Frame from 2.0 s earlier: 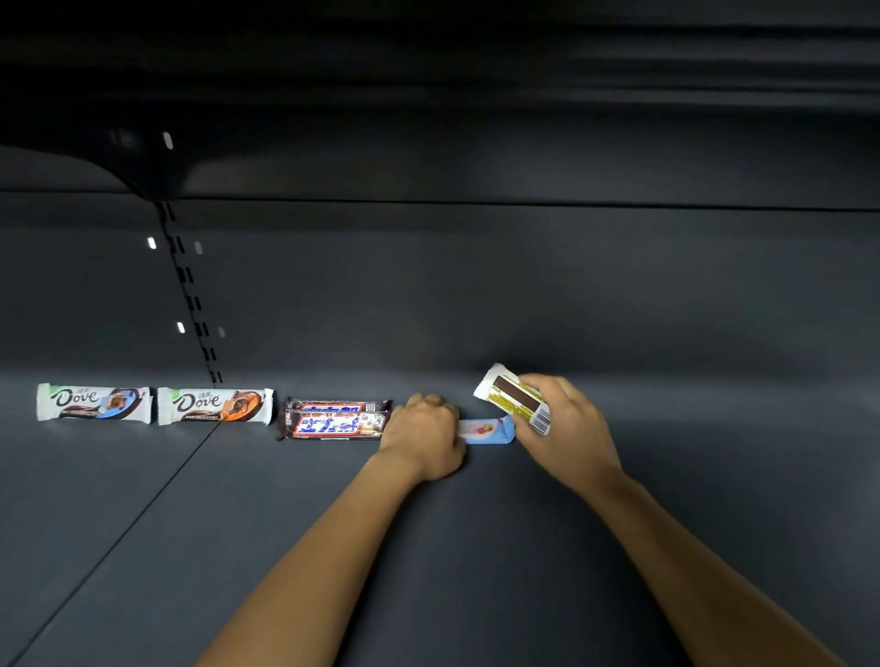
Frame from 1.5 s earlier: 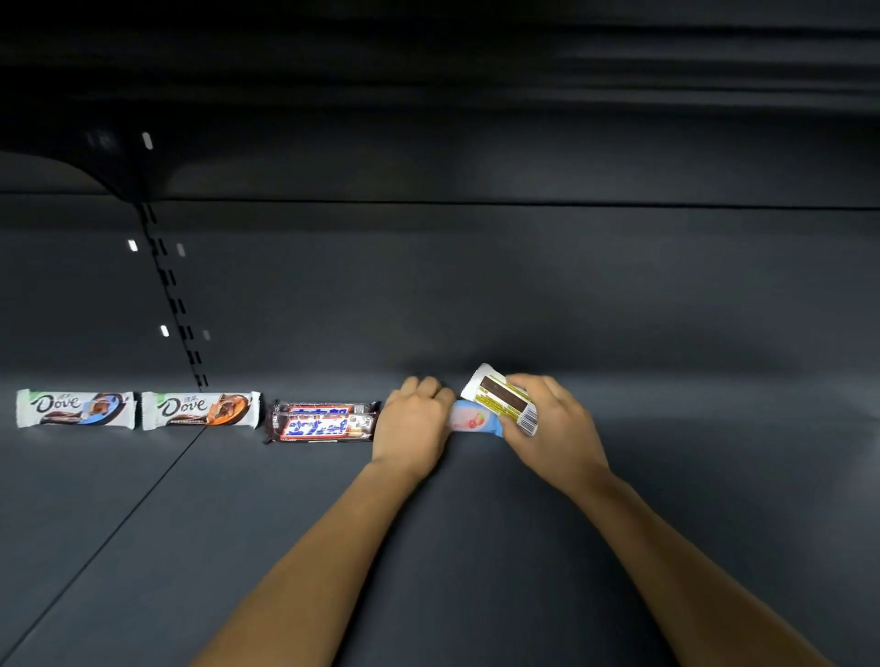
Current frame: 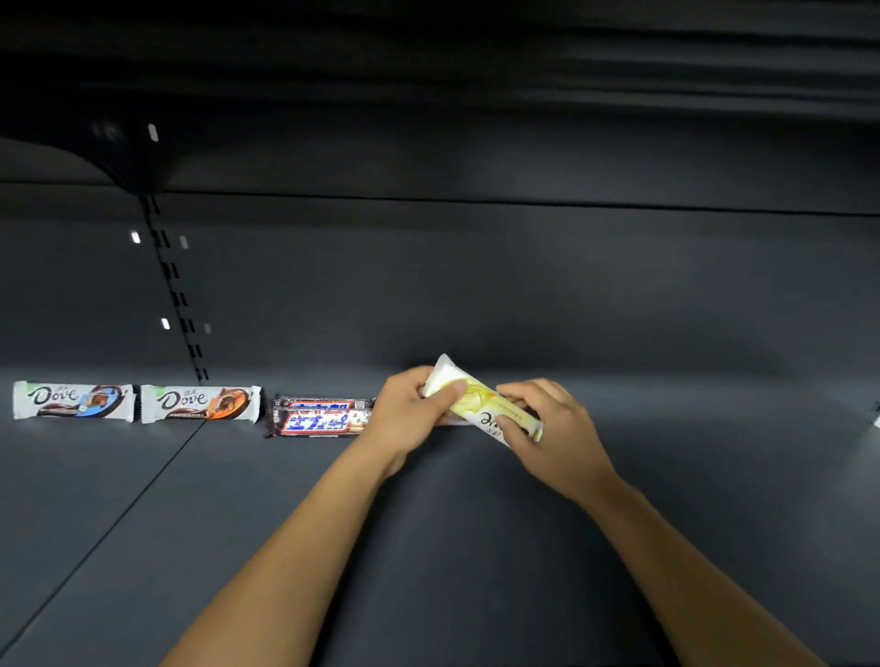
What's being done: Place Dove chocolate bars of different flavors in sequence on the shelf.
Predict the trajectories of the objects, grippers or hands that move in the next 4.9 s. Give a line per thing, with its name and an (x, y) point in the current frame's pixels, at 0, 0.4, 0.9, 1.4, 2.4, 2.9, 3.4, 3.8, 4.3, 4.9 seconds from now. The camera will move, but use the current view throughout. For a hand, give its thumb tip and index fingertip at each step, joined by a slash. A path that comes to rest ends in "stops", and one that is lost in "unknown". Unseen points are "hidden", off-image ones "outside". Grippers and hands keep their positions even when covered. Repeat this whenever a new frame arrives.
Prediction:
yellow Dove bar: (483, 404) (446, 438) (477, 419) (550, 401) (551, 407) (549, 410) (547, 411) (543, 410) (550, 405) (551, 399)
left hand: (463, 385)/(466, 387) (464, 377)/(465, 398) (453, 356)/(470, 379) (450, 411)/(468, 391) (427, 438)/(446, 408) (428, 435)/(446, 405) (427, 435)/(445, 410) (425, 437)/(443, 410) (459, 439)/(466, 412) (512, 598)/(488, 553)
right hand: (502, 415)/(497, 392) (468, 447)/(439, 436) (485, 429)/(466, 410) (556, 407)/(546, 381) (587, 400)/(611, 393) (584, 401)/(606, 395) (545, 418)/(538, 388) (563, 432)/(547, 407) (546, 431)/(540, 410) (565, 586)/(560, 560)

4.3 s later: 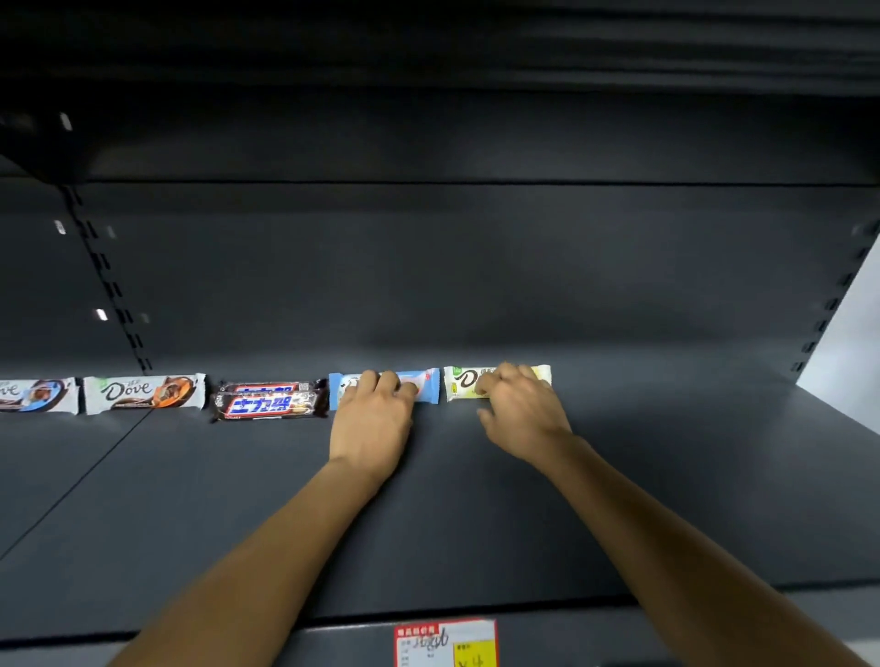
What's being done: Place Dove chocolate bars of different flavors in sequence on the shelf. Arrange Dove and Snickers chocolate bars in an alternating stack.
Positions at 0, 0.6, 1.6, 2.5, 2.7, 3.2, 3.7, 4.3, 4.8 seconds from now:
brown Snickers bar: hidden outside outside outside outside outside outside outside (293, 606)
white and orange Dove bar: hidden hidden hidden hidden (458, 639) (482, 661) outside outside (427, 566)
left hand: (399, 414)/(408, 389) (415, 547)/(400, 510) outside outside outside outside outside outside (237, 620)/(240, 561)
right hand: (482, 403)/(478, 384) (471, 537)/(472, 515) outside outside/(447, 632) (465, 657)/(470, 629) outside/(499, 645) outside/(499, 662) outside (466, 628)/(469, 546)

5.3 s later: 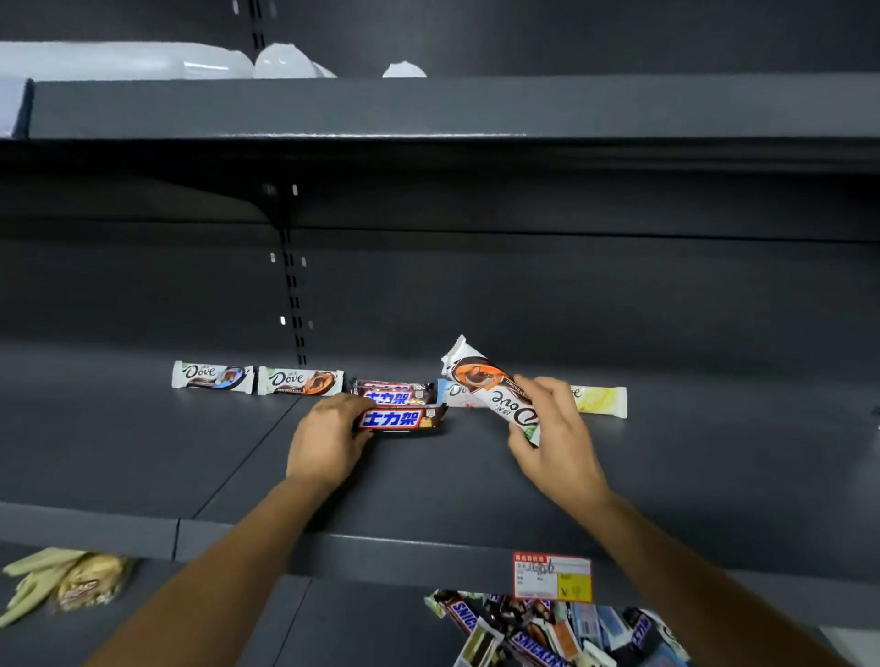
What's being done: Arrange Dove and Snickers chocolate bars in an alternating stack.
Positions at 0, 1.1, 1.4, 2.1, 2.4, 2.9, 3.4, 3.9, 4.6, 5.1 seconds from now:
brown Snickers bar: (393, 419) (384, 406) (383, 406) (379, 405) (375, 401) (374, 401) (374, 401) (378, 405) stops
white and orange Dove bar: (494, 389) (408, 345) (411, 360) (404, 367) (396, 366) (375, 360) (333, 354) (302, 386) stops
left hand: (369, 432)/(370, 402) (366, 409)/(370, 381) (371, 396)/(370, 384) (365, 393)/(356, 391) (362, 372)/(362, 372) (381, 373)/(372, 351) (330, 366)/(332, 336) (281, 391)/(304, 369) (288, 388)/(307, 366) (319, 385)/(324, 372)
right hand: (516, 427)/(518, 378) (417, 372)/(425, 339) (418, 386)/(428, 351) (410, 391)/(422, 356) (402, 395)/(411, 357) (379, 400)/(374, 361) (391, 405)/(387, 387) (395, 419)/(390, 396) (398, 418)/(395, 396) (397, 427)/(393, 400)

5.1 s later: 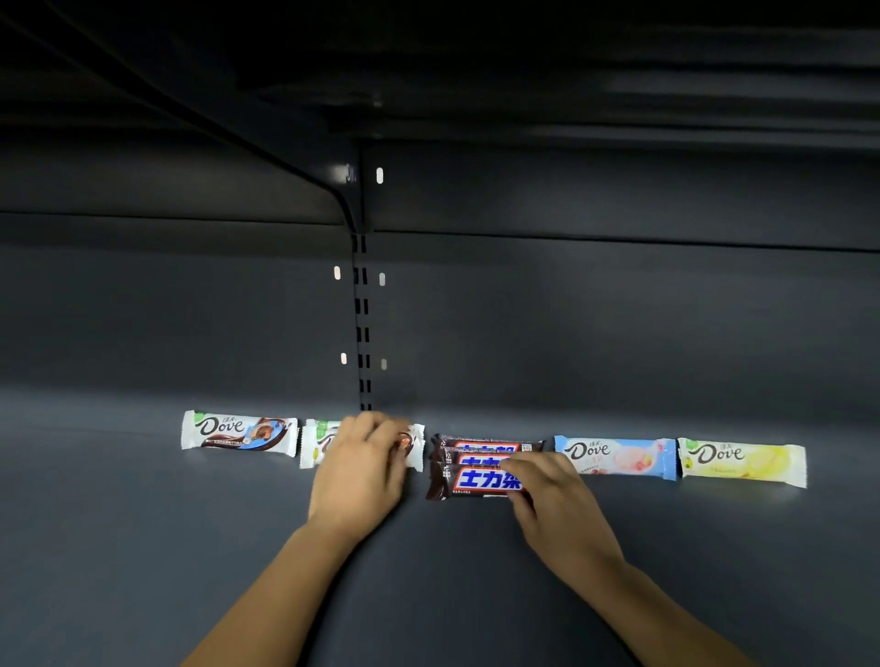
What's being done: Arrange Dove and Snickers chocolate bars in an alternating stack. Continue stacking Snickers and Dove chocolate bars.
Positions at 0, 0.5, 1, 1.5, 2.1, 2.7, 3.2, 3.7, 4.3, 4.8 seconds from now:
left hand: (401, 451)/(403, 430) (461, 505)/(466, 469) (457, 501)/(462, 467) (477, 508)/(469, 466) (619, 521)/(603, 489) outside/(748, 643) outside outside outside outside
right hand: (509, 506)/(504, 469) (505, 520)/(508, 475) (516, 494)/(518, 459) (526, 483)/(526, 443) (649, 511)/(634, 480) outside/(800, 641) outside outside outside outside

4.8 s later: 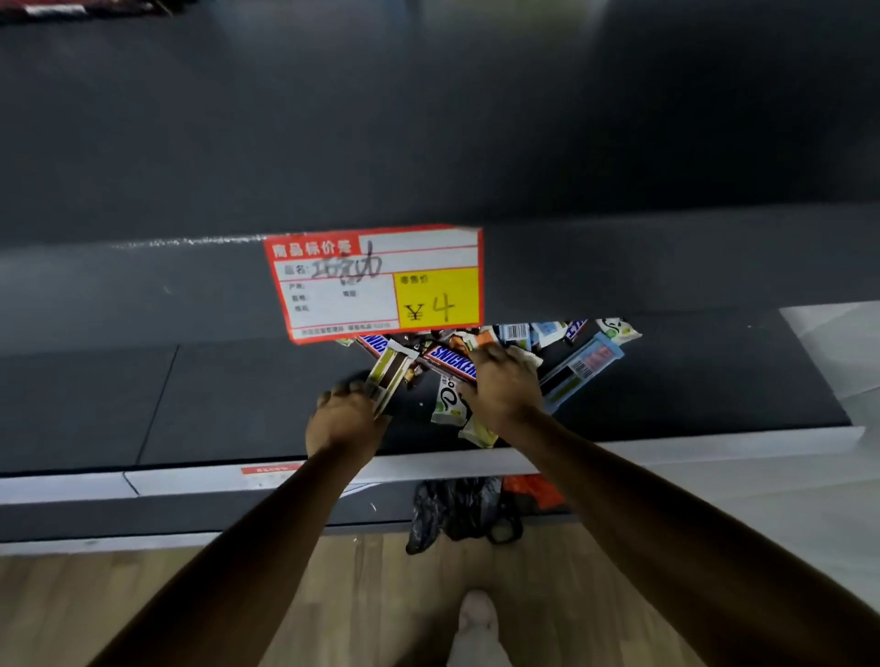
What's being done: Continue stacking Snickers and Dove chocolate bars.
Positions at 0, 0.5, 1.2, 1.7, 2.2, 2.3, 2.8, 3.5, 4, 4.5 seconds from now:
white and orange Dove bar: (382, 385) (381, 378) (308, 420) hidden hidden hidden outside outside outside outside
brown Snickers bar: (458, 363) (455, 370) (433, 411) (288, 443) hidden hidden outside outside outside outside
left hand: (389, 412)/(362, 385) (372, 401)/(362, 380) (299, 443)/(294, 395) outside outside outside outside outside outside outside
right hand: (458, 376)/(473, 348) (464, 383)/(471, 360) (452, 446)/(451, 394) (296, 515)/(336, 415) unknown

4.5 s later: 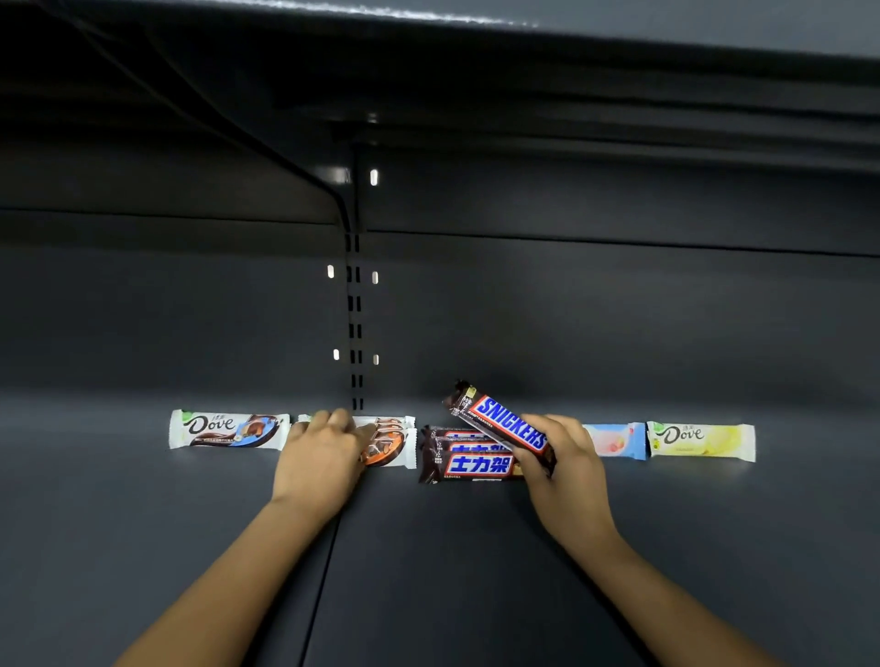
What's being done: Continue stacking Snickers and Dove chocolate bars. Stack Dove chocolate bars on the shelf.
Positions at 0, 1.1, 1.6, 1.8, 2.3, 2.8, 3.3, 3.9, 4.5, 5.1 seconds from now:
brown Snickers bar: (505, 425) (475, 457) (474, 471) (476, 477) (478, 480) (478, 478) (478, 476) (494, 481) stops
left hand: (344, 481)/(355, 458) (437, 458)/(441, 414) (452, 485)/(443, 454) (440, 501)/(443, 457) (440, 491)/(442, 462) (441, 491)/(444, 462) (440, 490)/(444, 460) (510, 495)/(498, 463) (643, 602)/(608, 554) outside
right hand: (522, 450)/(515, 420) (516, 439)/(498, 455) (485, 490)/(491, 454) (492, 498)/(493, 462) (508, 494)/(502, 464) (500, 493)/(509, 460) (502, 489)/(509, 459) (538, 504)/(537, 475) (654, 595)/(635, 559) outside

